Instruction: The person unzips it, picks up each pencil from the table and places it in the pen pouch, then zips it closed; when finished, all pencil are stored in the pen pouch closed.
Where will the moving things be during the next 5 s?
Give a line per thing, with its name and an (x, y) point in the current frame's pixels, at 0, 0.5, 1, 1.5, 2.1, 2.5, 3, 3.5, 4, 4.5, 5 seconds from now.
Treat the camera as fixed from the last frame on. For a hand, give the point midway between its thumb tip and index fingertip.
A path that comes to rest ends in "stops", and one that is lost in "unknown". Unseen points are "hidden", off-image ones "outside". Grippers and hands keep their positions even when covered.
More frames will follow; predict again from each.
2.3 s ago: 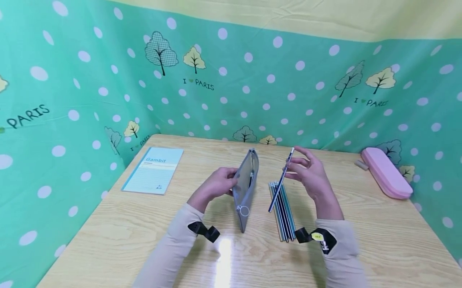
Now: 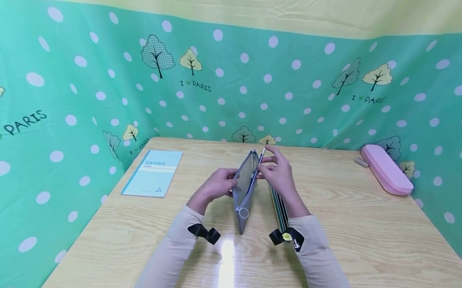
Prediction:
light blue pencil: hidden hidden hidden hidden (288, 209) (288, 209) (288, 209) (293, 210) (295, 190) (301, 185) (296, 179)
right hand: (259, 156) (257, 159) (261, 158) (267, 163) (273, 176) (280, 184) (282, 189) (284, 189) (295, 165) (307, 158) (306, 153)

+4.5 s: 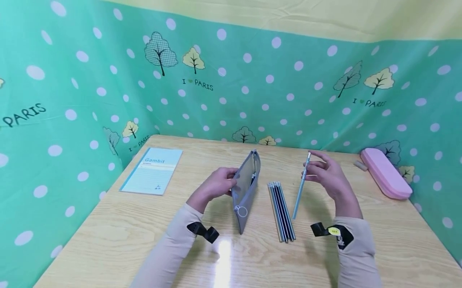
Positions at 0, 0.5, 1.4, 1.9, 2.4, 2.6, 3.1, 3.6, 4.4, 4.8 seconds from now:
light blue pencil: (302, 186) (296, 180) (275, 174) (265, 169) (257, 173) (256, 175) (255, 176) (254, 177) hidden hidden
right hand: (308, 158) (307, 154) (287, 150) (279, 146) (270, 148) (265, 151) (260, 155) (258, 156) (267, 157) (267, 164)

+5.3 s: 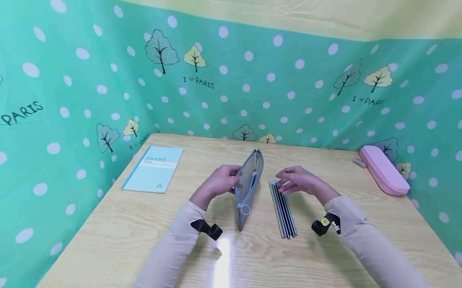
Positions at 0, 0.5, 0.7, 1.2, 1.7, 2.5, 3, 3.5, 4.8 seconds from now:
light blue pencil: (289, 208) (289, 208) (289, 208) (291, 208) (292, 196) (302, 182) (283, 173) (269, 172) (257, 174)
right hand: (276, 176) (282, 185) (281, 187) (283, 192) (288, 179) (306, 158) (291, 148) (279, 148) (262, 153)

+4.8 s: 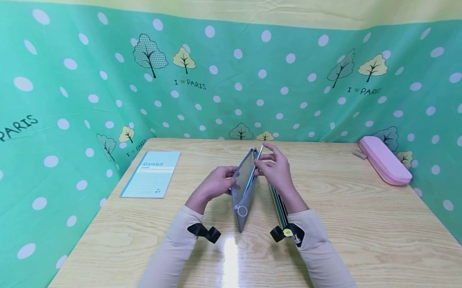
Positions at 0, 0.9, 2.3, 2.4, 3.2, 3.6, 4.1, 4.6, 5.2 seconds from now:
dark striped pencil: (286, 207) (286, 207) (286, 207) (286, 207) (292, 208) (284, 184) (281, 172) (282, 166) (266, 165)
right hand: (257, 152) (263, 154) (279, 191) (279, 191) (282, 190) (283, 165) (292, 149) (295, 143) (279, 141)

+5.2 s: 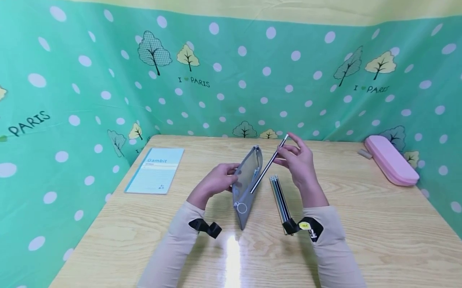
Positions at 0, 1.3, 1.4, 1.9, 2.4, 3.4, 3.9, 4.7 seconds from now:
dark striped pencil: (269, 164) (254, 170) (254, 170) hidden hidden hidden hidden hidden
black pencil: hidden hidden hidden hidden (284, 205) (284, 205) (292, 207) (289, 183)
right hand: (282, 140) (257, 152) (257, 152) (260, 152) (272, 170) (277, 187) (280, 187) (291, 158)

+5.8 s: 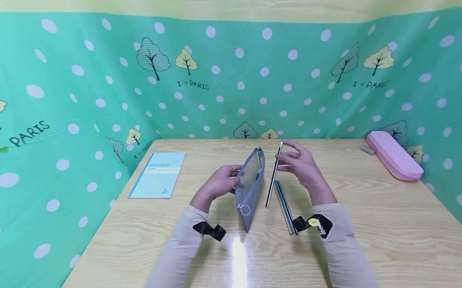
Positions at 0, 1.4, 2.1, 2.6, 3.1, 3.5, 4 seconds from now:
black pencil: (274, 174) (258, 168) hidden hidden hidden hidden hidden
right hand: (280, 148) (261, 153) (262, 154) (270, 154) (285, 162) (283, 177) (278, 185)

